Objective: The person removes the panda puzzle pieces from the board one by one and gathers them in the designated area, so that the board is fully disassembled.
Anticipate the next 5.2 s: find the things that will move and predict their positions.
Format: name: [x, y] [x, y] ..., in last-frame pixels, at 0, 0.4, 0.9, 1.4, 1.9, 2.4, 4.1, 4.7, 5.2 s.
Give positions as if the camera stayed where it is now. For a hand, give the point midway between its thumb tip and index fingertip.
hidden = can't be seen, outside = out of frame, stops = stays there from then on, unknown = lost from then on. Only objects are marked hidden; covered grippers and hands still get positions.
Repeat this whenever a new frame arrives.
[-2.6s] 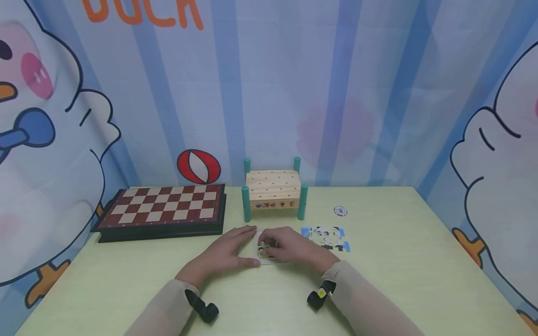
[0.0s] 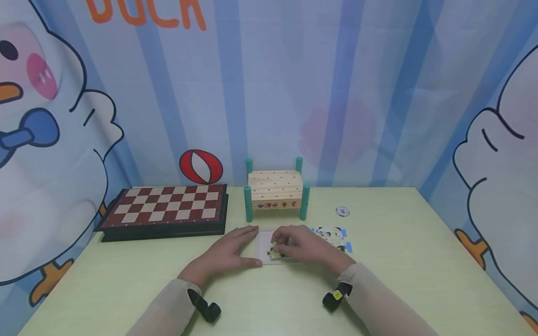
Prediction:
light green panda puzzle piece: [276, 252] [292, 251] [315, 253] [315, 260] stops
right hand: [272, 240] [287, 240] [308, 243] [308, 247] [308, 248] [307, 250] [308, 251] [307, 249] [303, 246]

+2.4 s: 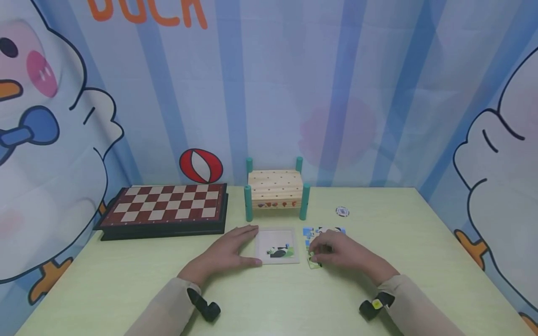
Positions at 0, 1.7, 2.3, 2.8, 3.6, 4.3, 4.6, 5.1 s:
right hand: [307, 250] [308, 251] [307, 249] [303, 246] [272, 245] [272, 242] [271, 243] [271, 246]

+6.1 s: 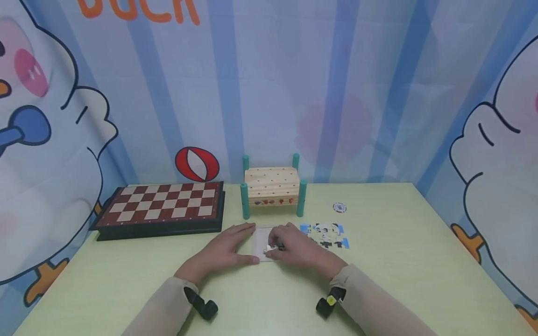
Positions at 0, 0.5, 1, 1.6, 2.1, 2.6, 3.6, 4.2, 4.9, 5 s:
black and white panda puzzle piece: [273, 247] [271, 247] [272, 248] [273, 247] [273, 247] [276, 248] [304, 246] [327, 247] [329, 256] [330, 257]
right hand: [268, 244] [265, 241] [265, 245] [266, 242] [265, 243] [269, 244] [297, 239] [317, 241] [320, 247] [319, 248]

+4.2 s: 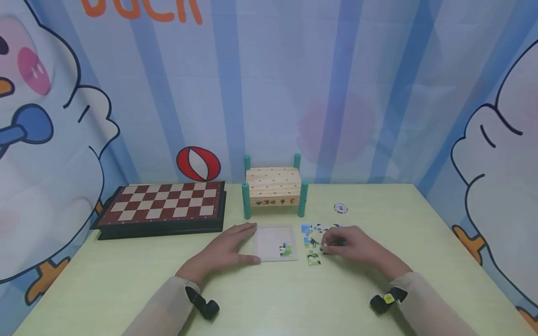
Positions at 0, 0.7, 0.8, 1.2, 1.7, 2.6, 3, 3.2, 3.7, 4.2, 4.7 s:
black and white panda puzzle piece: [328, 247] [330, 256] [331, 257] [331, 257] [331, 258] [330, 258] [331, 258] [331, 258] [331, 259] [331, 259] hidden
right hand: [318, 241] [321, 247] [321, 248] [320, 250] [320, 250] [320, 249] [320, 249] [320, 249] [319, 247] [306, 244] [281, 243]

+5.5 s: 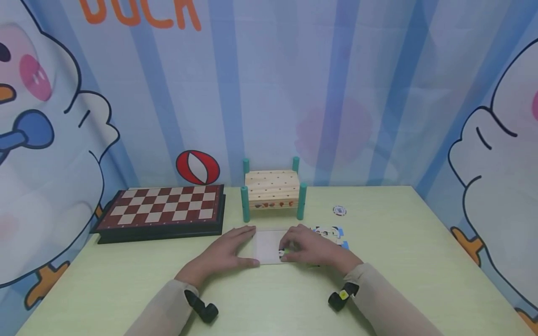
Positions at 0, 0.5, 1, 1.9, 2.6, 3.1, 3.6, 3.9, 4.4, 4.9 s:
green and white panda puzzle piece: [284, 252] [284, 252] [284, 252] [285, 249] [285, 248] [285, 248] [294, 246] [308, 243] [340, 243] [348, 253]
right hand: [279, 248] [279, 248] [279, 247] [279, 246] [277, 246] [277, 244] [285, 242] [298, 240] [327, 240] [338, 247]

